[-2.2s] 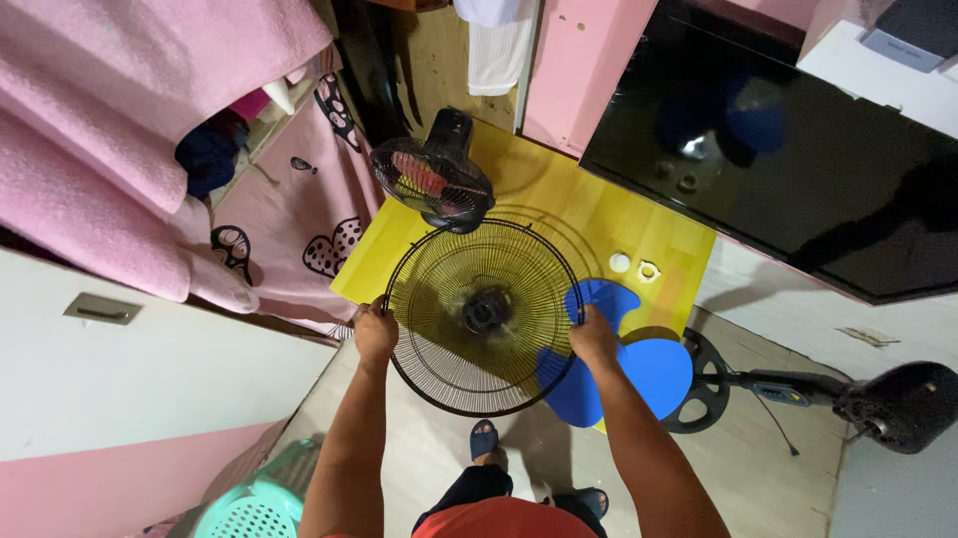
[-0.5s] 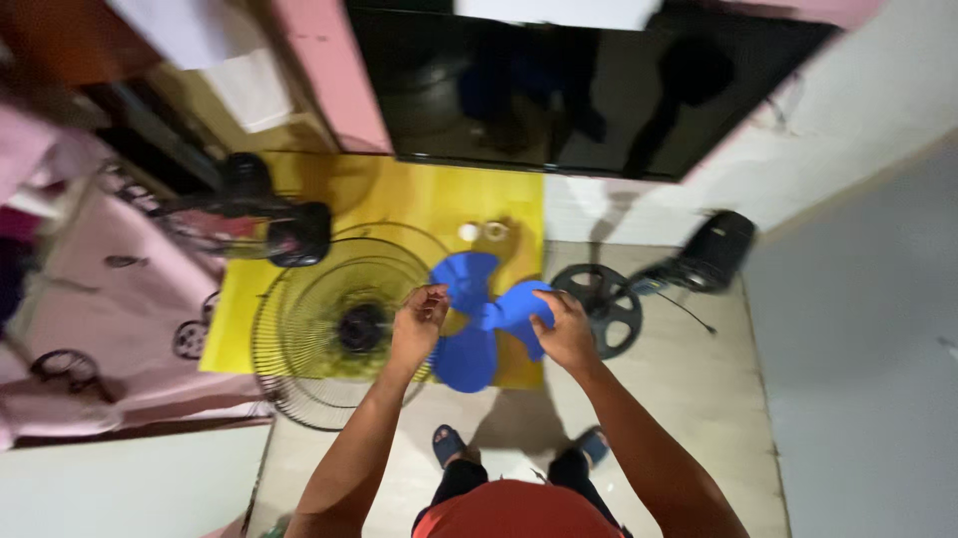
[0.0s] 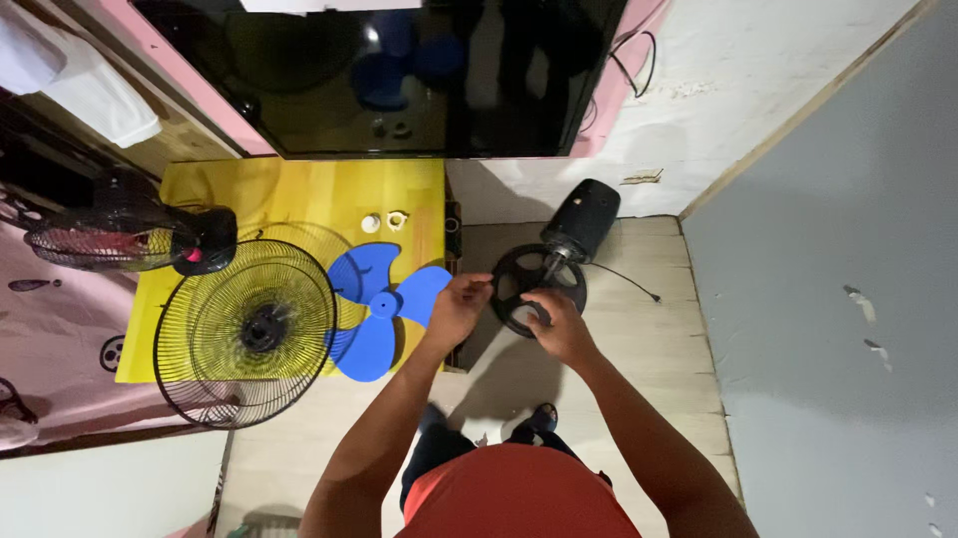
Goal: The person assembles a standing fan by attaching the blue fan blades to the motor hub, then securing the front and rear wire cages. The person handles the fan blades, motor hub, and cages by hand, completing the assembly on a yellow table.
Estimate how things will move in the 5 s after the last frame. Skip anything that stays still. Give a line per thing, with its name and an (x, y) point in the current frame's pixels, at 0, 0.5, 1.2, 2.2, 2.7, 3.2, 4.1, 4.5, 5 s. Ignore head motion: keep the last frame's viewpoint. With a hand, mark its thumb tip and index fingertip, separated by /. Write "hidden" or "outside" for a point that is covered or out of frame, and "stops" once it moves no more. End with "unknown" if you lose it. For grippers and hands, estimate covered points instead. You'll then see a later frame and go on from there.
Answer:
black rear wire cage with open hub: (251, 330) (251, 330) (251, 330) (251, 330) (251, 330) (259, 321) (255, 324) (248, 321) (272, 326)
left hand: (490, 289)/(488, 276) (527, 304)/(511, 277) (528, 312)/(500, 273) (418, 319)/(401, 308) (270, 360)/(246, 356) (181, 380)/(150, 378) (162, 374)/(153, 379) (149, 375)/(141, 367) (175, 381)/(167, 369)
right hand: (524, 315)/(524, 295) (566, 313)/(572, 289) (561, 327)/(575, 291) (476, 332)/(476, 311) (388, 324)/(386, 301) (345, 306)/(352, 287) (337, 299)/(345, 294) (331, 290)/(336, 279) (361, 298)/(369, 284)

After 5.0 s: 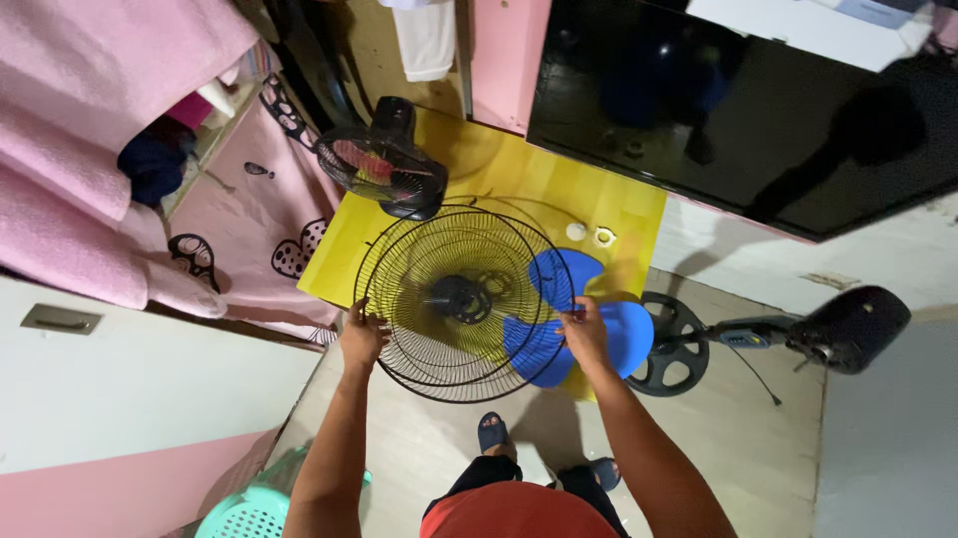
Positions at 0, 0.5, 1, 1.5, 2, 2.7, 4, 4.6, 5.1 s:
black rear wire cage with open hub: (467, 302) (555, 324) (703, 358) (771, 399) (782, 391) (792, 380) (808, 378) (814, 374) (810, 369)
left hand: (372, 314)/(366, 299) (456, 313)/(454, 304) (587, 332)/(590, 318) (669, 340)/(672, 331) (680, 316)/(689, 312) (697, 311)/(676, 304) (719, 308)/(700, 287) (707, 318)/(699, 295) (711, 314)/(698, 299)
right hand: (561, 313)/(571, 303) (664, 382)/(677, 372) (836, 471)/(861, 468) (895, 509)/(888, 493) (920, 499)/(891, 491) (911, 481)/(884, 479) (927, 475)/(914, 473) (938, 468)/(919, 472) (948, 467)/(937, 467)

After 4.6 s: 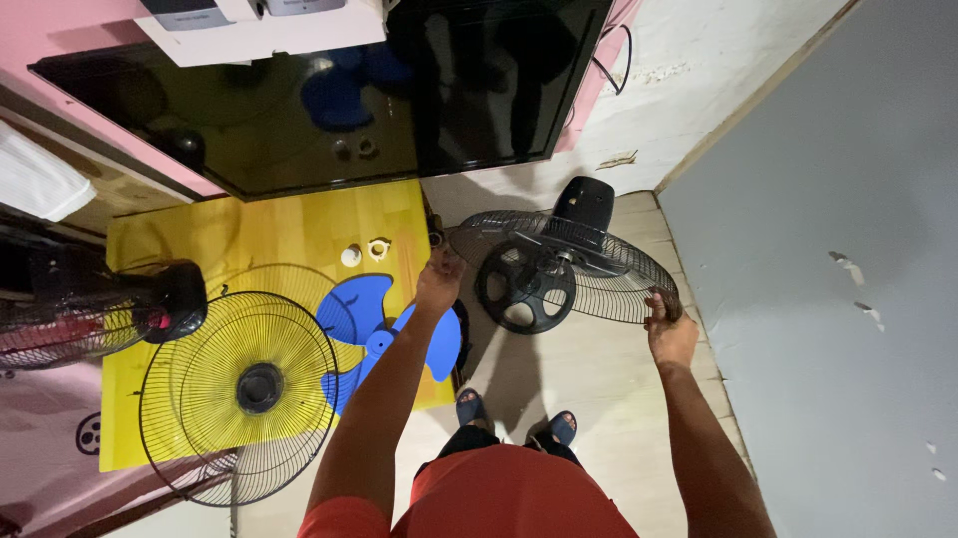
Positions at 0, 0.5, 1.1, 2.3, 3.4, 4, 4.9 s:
white plastic ring lock nut: (379, 248) (379, 248) (379, 248) (379, 248) (374, 250) (461, 279) (546, 265)
left hand: (463, 265)/(449, 248) (463, 261)/(450, 252) (458, 241)/(448, 246) (423, 262)/(411, 249) (379, 258)/(368, 239) (464, 289)/(460, 278) (553, 269)/(550, 271)

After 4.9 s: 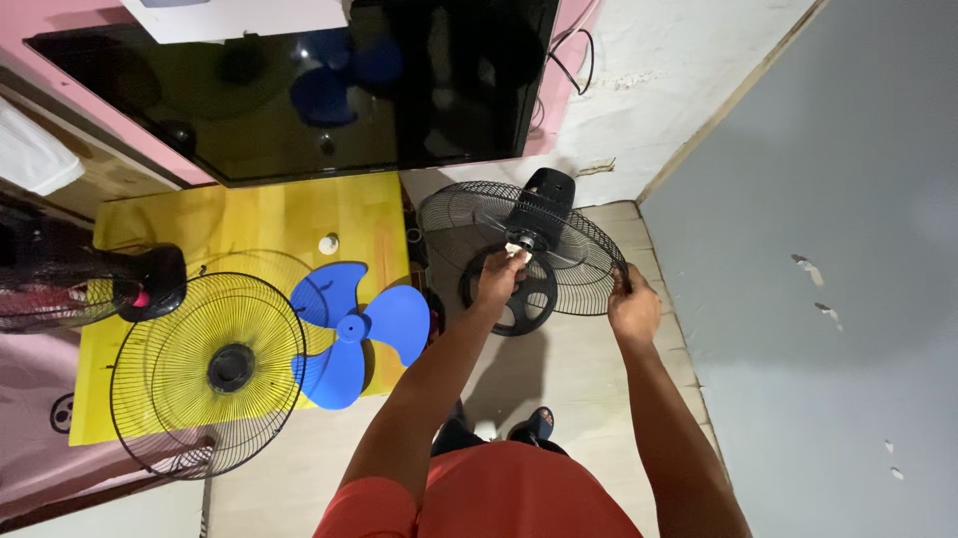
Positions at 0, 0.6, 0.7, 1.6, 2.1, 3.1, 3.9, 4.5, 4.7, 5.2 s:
left hand: (523, 254)/(522, 257) (535, 244)/(522, 244) (536, 247)/(517, 242) (528, 241)/(528, 248) (524, 244)/(520, 247) (535, 247)/(516, 236) (532, 243)/(517, 236) (526, 244)/(526, 251) (534, 255)/(516, 237) (519, 243)/(513, 247)

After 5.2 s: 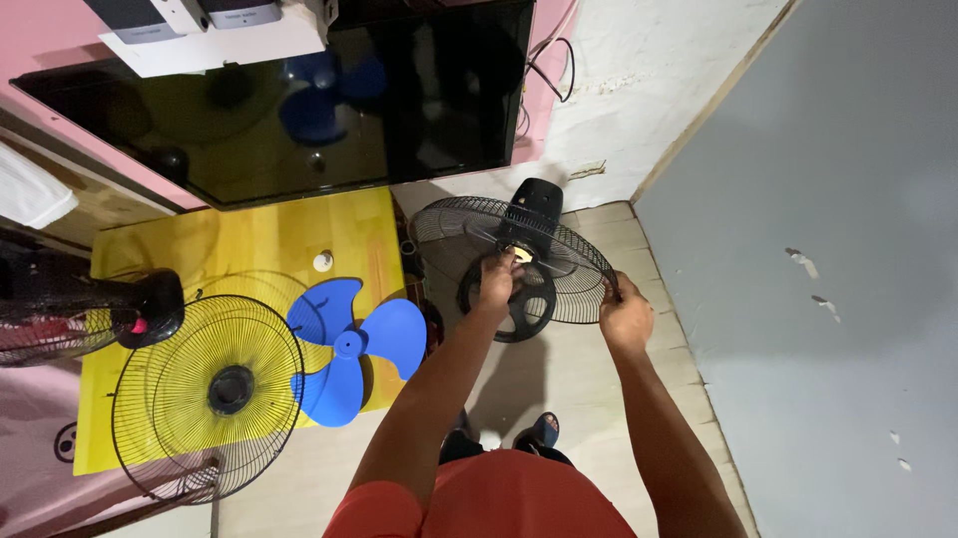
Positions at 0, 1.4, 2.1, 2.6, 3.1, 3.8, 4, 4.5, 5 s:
left hand: (511, 253)/(506, 257) (511, 249)/(496, 247) (520, 253)/(502, 245) (525, 256)/(505, 250) (526, 257)/(509, 254) (525, 261)/(502, 255) (518, 263)/(497, 256) (485, 282)/(472, 274) (394, 323)/(381, 314)
right hand: (609, 281)/(609, 274) (609, 280)/(609, 272) (609, 282)/(609, 274) (609, 283)/(609, 274) (607, 285)/(609, 277) (598, 291)/(611, 272) (594, 302)/(607, 276) (580, 320)/(608, 280) (502, 348)/(500, 335)

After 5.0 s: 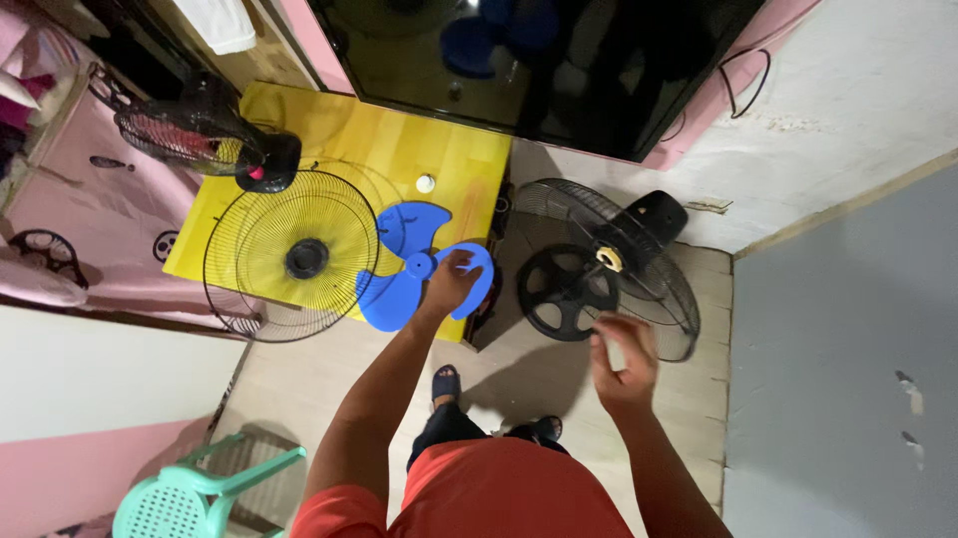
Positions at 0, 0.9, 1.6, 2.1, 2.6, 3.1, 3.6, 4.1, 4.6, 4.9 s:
blue three-blade fan propeller: (419, 265) (443, 271) (486, 272) (543, 292) (572, 299) (583, 294) (588, 297) (589, 293) (591, 284) (589, 272)
left hand: (480, 271)/(472, 257) (452, 293)/(444, 256) (488, 281)/(479, 259) (523, 289)/(542, 298) (559, 292)/(573, 300) (584, 284)/(597, 296) (583, 283)/(597, 293) (585, 282)/(598, 293) (589, 277)/(597, 284) (596, 273)/(598, 281)
right hand: (592, 336)/(597, 324) (514, 341)/(514, 326) (548, 343)/(553, 331) (601, 360)/(604, 342) (613, 374)/(616, 348) (648, 365)/(650, 350) (700, 369)/(718, 352) (691, 361)/(726, 343) (724, 292)/(736, 270) (679, 236)/(700, 206)

